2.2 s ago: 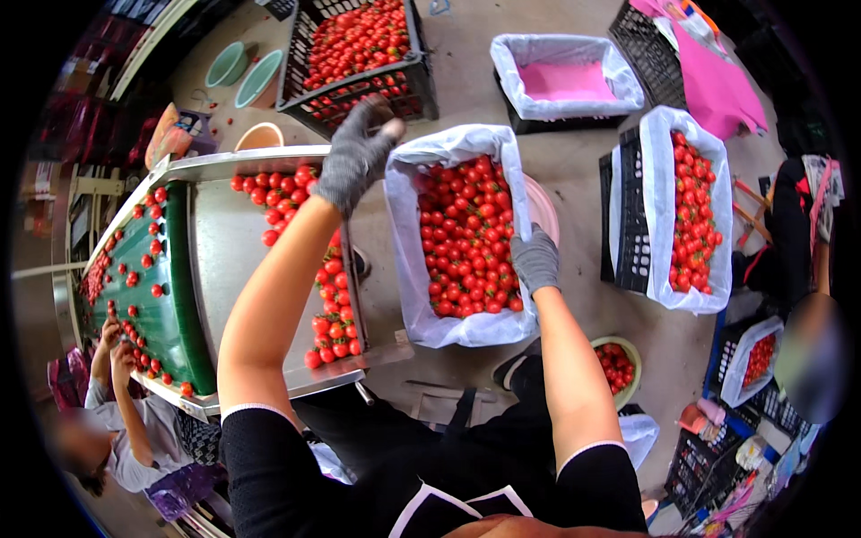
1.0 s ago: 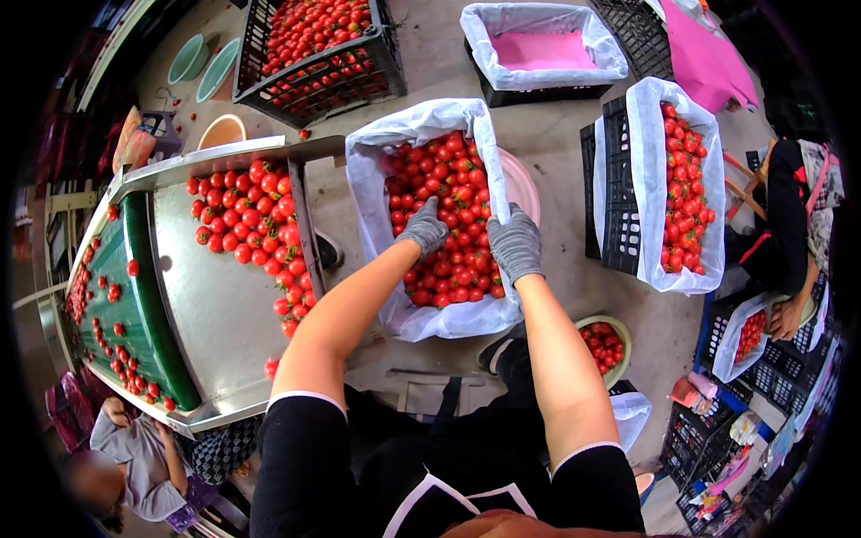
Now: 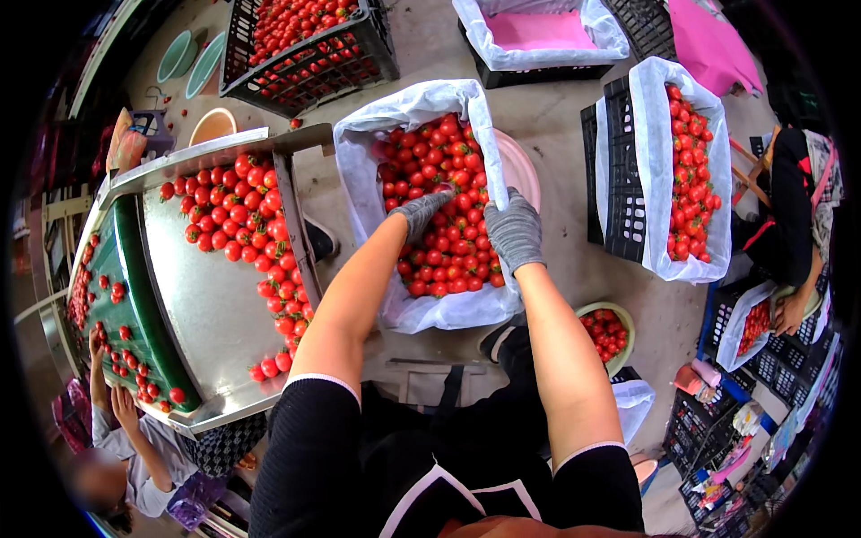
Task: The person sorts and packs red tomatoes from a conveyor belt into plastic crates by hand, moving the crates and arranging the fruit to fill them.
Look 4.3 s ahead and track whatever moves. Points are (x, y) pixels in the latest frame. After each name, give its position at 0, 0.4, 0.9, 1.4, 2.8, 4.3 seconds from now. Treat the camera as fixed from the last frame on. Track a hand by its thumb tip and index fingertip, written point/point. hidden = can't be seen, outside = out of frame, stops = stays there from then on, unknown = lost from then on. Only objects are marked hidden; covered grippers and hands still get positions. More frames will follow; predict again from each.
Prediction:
metal chute gate with lever: (297, 229) (297, 229) (297, 229) (297, 229) (297, 229) (363, 225)
left hand: (454, 192)/(441, 204) (443, 187)/(444, 195) (448, 181)/(458, 187) (479, 218)/(483, 237) (486, 201)/(465, 201) (471, 358)/(459, 350)
right hand: (492, 205)/(501, 200) (494, 205)/(503, 199) (492, 205)/(502, 200) (493, 204)/(502, 199) (494, 202)/(504, 199) (498, 195)/(510, 183)

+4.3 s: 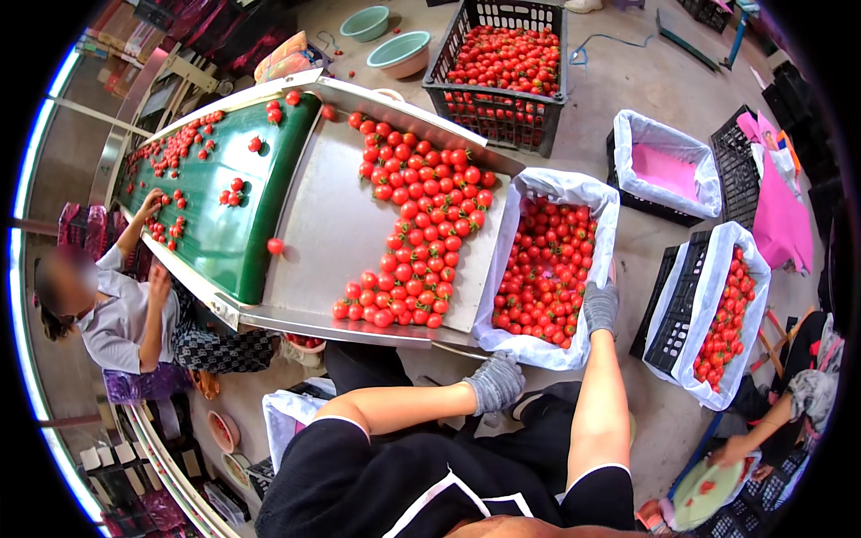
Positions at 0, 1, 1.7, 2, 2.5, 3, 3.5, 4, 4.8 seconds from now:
metal chute gate with lever: (479, 253) (465, 249) (467, 249) (464, 250) (456, 243) stops
left hand: (516, 394)/(508, 384) (500, 380)/(499, 375) (514, 396)/(518, 382) (479, 382)/(489, 367) (448, 355)/(463, 349) (451, 352)/(464, 346) stops

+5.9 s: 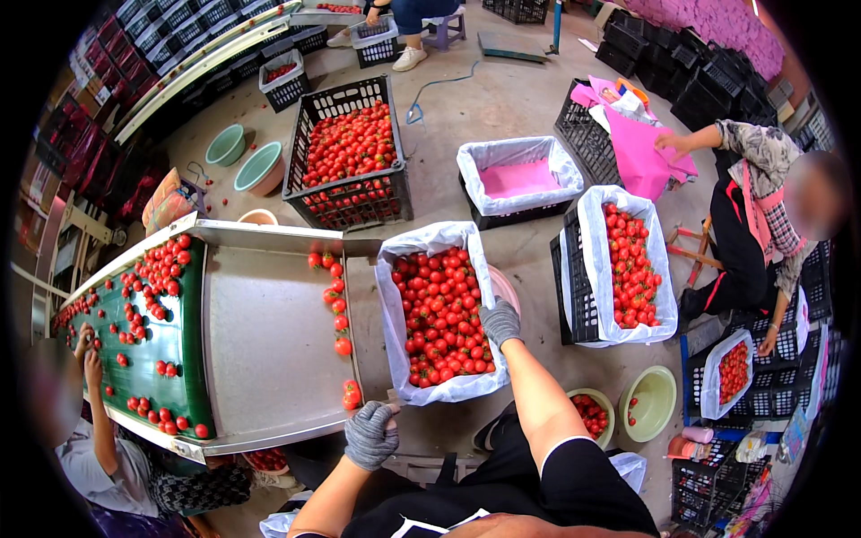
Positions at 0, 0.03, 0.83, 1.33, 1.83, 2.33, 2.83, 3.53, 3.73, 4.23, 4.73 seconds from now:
metal chute gate with lever: (351, 325) (351, 325) (351, 325) (351, 327) (351, 331) (352, 332) (352, 332) (352, 332) (352, 332) (352, 332) (376, 326)
left hand: (391, 417)/(397, 410) (391, 417)/(397, 410) (390, 418)/(396, 410) (391, 418)/(398, 410) (398, 416)/(401, 408) (404, 425)/(406, 409) (304, 315)/(307, 296) (311, 228)/(304, 201) (346, 355)/(349, 336) (412, 433)/(406, 429) (466, 422)/(454, 419)

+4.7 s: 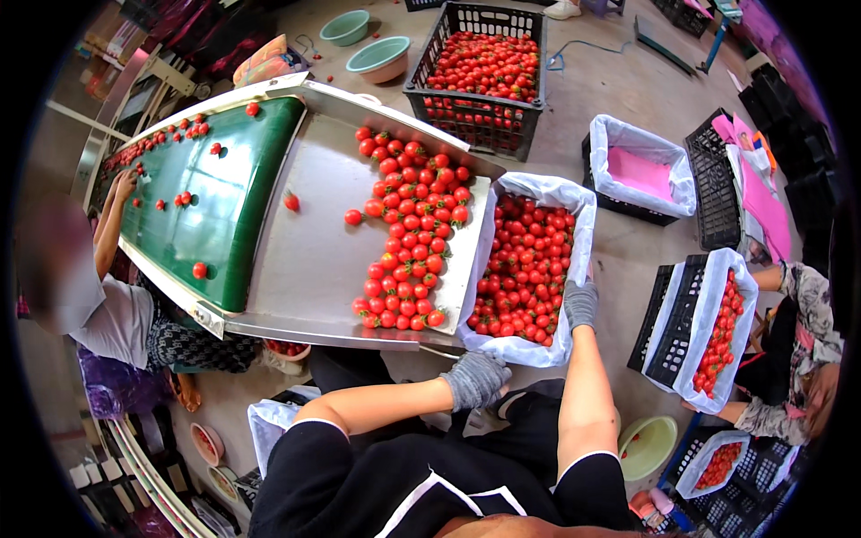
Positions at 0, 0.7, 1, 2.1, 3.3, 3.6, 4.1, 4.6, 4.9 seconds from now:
metal chute gate with lever: (460, 256) (449, 256) (451, 255) (440, 248) stops
left hand: (503, 388)/(492, 380) (486, 376)/(485, 370) (490, 372)/(487, 368) (482, 257)/(485, 252) (433, 227)/(432, 209) (417, 286)/(429, 246) (450, 279)/(453, 248) (450, 421)/(457, 407) (446, 360)/(441, 356)

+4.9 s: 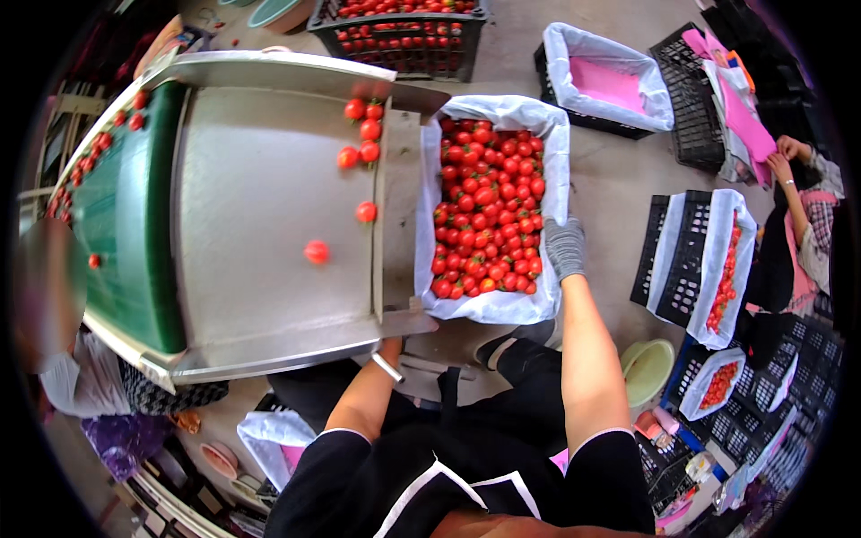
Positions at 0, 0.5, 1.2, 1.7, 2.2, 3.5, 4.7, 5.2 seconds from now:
left hand: (420, 320)/(415, 316) (430, 331)/(424, 329) (503, 390)/(514, 362) (405, 377)/(402, 350) (478, 343)/(476, 338) (465, 300)/(462, 271) (534, 222)/(509, 190) (479, 174)/(451, 140)

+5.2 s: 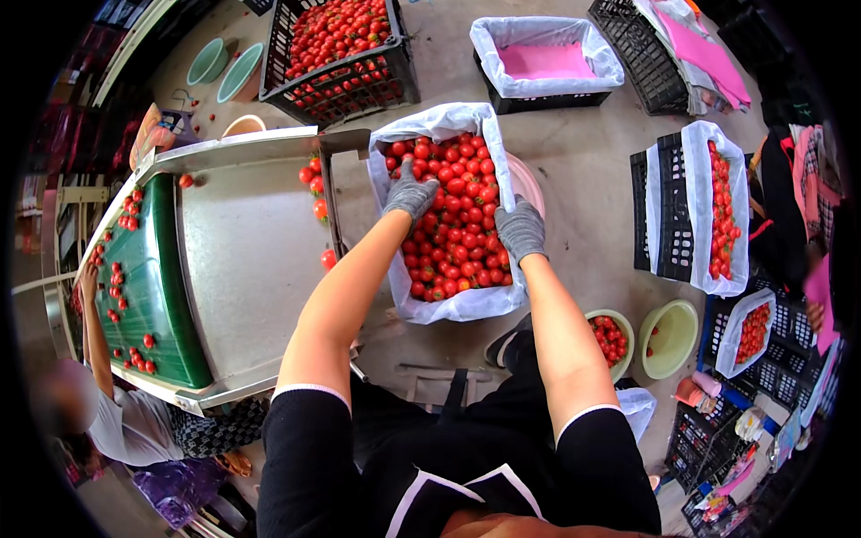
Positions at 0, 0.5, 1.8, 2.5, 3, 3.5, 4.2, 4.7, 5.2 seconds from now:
metal chute gate with lever: (332, 235) (332, 235) (332, 235) (332, 235) (332, 235) (357, 238) (366, 235) (365, 237) (355, 234)
left hand: (435, 185)/(405, 161) (452, 182)/(428, 159) (469, 170)/(467, 152) (468, 278)/(475, 247) (419, 356)/(421, 347) (488, 355)/(478, 351) (455, 342)/(453, 323) (452, 330)/(449, 317) (429, 357)/(424, 347)

